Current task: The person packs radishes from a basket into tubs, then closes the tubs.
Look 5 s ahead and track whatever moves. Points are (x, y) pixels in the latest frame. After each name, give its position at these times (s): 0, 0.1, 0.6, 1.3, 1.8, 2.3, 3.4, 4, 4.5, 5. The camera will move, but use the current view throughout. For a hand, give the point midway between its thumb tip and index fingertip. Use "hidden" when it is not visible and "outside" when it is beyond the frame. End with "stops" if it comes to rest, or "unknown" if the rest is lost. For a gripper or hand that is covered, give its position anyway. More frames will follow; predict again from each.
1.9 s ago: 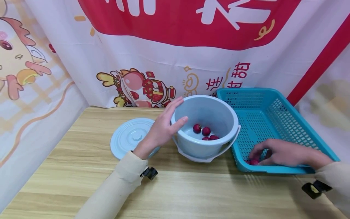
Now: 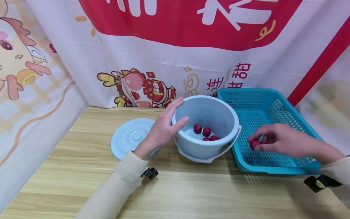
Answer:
red radish: (255, 144) (256, 141) (249, 120) (226, 108) (222, 109) (223, 109) hidden hidden hidden hidden
right hand: (249, 145) (250, 142) (245, 122) (223, 108) (219, 109) (219, 109) (224, 110) (246, 117) (241, 142) (241, 157)

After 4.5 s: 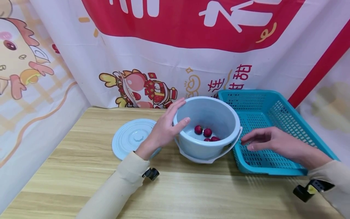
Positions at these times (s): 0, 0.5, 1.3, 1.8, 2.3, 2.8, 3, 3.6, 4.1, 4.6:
red radish: hidden hidden (248, 160) (251, 150) (260, 120) (247, 103) (239, 99) (224, 106) (217, 103) (209, 103)
right hand: (242, 143) (242, 158) (242, 163) (245, 149) (252, 120) (236, 102) (228, 98) (217, 104) (212, 102) (204, 101)

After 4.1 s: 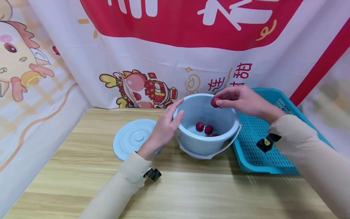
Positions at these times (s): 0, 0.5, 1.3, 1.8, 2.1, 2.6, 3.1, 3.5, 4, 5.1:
red radish: (215, 102) (206, 102) (208, 100) (200, 130) stops
left hand: (181, 105) (181, 105) (181, 105) (181, 105) (182, 104) (155, 91) (112, 89) (98, 98) (109, 122) (107, 122)
right hand: (212, 101) (204, 100) (205, 99) (206, 98) (206, 97) (192, 83) (153, 80) (140, 89) (145, 120) (147, 125)

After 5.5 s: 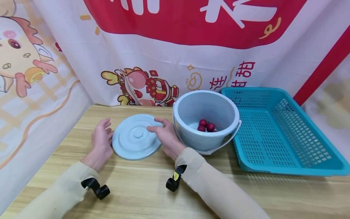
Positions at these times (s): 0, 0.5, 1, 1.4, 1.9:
light blue round tub lid: (137, 136) (131, 123) (126, 112) (136, 98) hidden
left hand: (108, 119) (109, 121) (101, 107) (112, 93) unknown
right hand: (149, 122) (145, 112) (141, 101) (155, 84) unknown

